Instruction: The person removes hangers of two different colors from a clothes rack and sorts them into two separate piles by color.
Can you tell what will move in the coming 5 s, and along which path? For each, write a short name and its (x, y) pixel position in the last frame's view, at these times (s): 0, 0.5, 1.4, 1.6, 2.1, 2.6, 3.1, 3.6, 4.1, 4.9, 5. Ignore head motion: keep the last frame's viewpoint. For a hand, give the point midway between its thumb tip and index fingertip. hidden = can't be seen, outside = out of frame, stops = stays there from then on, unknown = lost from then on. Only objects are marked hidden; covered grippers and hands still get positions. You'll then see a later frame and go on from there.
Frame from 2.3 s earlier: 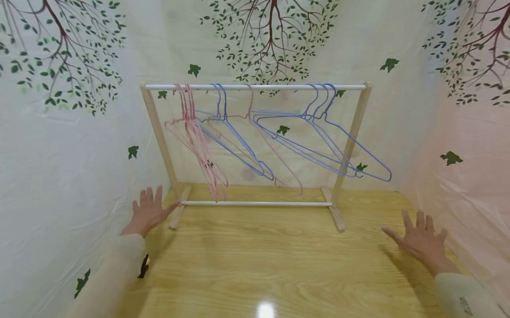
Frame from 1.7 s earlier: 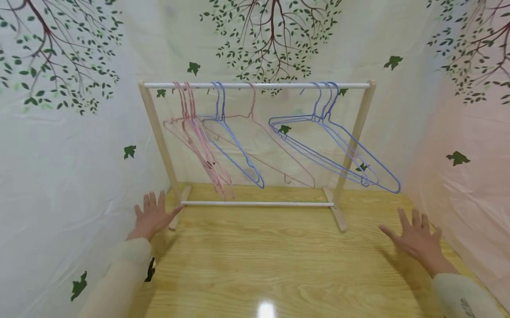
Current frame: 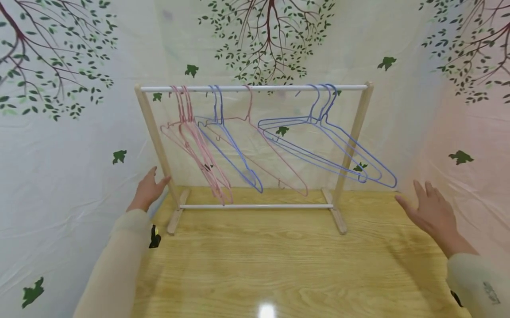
blue wire hanger: (328, 143) (328, 143) (328, 143) (328, 143) (328, 143) (326, 142) (326, 141) (331, 135) (342, 136) (361, 147) (364, 150)
left hand: (163, 171) (162, 163) (164, 160) stops
right hand: (408, 189) (416, 175) (395, 149) (386, 150) (370, 151) (364, 154) (365, 155) (373, 151) (384, 155) (402, 174) (404, 178)

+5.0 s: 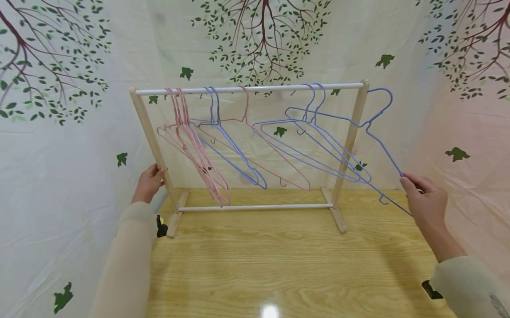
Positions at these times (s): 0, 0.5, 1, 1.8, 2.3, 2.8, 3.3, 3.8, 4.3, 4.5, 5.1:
blue wire hanger: (361, 149) (378, 154) (395, 162) (429, 157) (453, 147) (442, 166) (425, 186) (416, 207) (408, 213) (408, 216) (401, 227)
right hand: (401, 176) (412, 190) (428, 204) (465, 213) (480, 206) (468, 214) (455, 225) (439, 238) stops

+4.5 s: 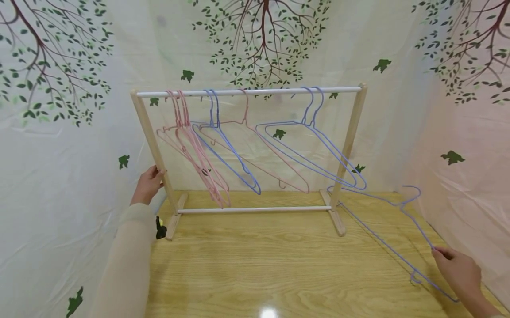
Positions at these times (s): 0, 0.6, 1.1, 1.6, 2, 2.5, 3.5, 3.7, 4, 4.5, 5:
blue wire hanger: (396, 222) (387, 233) stops
light blue wire hanger: (313, 144) (313, 144) (313, 144) (313, 144) (313, 144) (313, 144) (322, 137) (327, 133) (337, 132) (356, 134) (368, 143)
right hand: (435, 248) (438, 246) (414, 206) (380, 164) (357, 149) (344, 149) (346, 146) (351, 145) (362, 145) (382, 151) (394, 166)

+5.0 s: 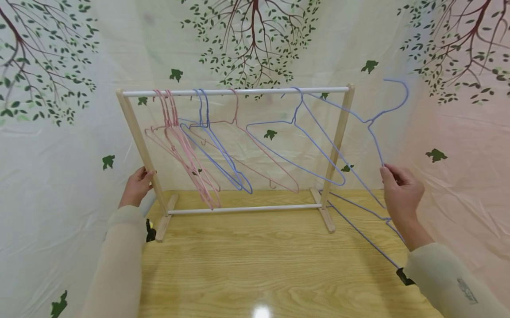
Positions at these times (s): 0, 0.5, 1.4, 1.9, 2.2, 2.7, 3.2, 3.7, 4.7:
light blue wire hanger: (359, 142) (374, 153) (412, 157) (423, 164) (415, 180) (392, 201) (374, 213) (379, 229) (372, 227)
right hand: (384, 165) (400, 177) (442, 195) (454, 200) (448, 209) (421, 223) (397, 233) (403, 236) (390, 219)

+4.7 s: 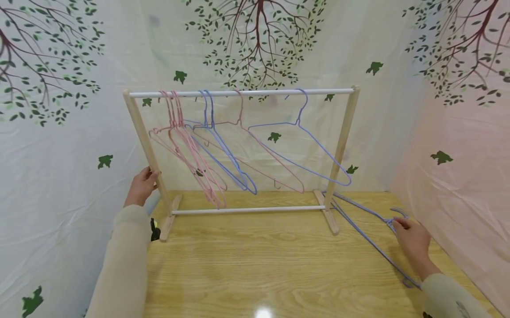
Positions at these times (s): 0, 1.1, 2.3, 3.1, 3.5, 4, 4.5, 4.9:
light blue wire hanger: (299, 142) (299, 142) (300, 142) (314, 133) (322, 130) (338, 134) (355, 143) (368, 148)
right hand: (395, 221) (345, 151) (325, 151) (338, 146) (347, 146) (365, 153) (383, 165) (397, 173)

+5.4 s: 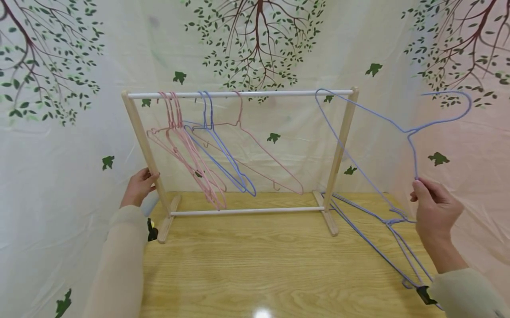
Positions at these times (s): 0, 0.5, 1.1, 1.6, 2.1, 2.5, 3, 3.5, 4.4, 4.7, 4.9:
light blue wire hanger: (386, 148) (410, 144) (423, 149) (421, 165) (399, 187) (382, 203) (375, 217) (383, 220) (392, 239) stops
right hand: (415, 179) (436, 179) (446, 185) (441, 195) (420, 211) (404, 224) (394, 237) (404, 237) (385, 215) (358, 199) (340, 190)

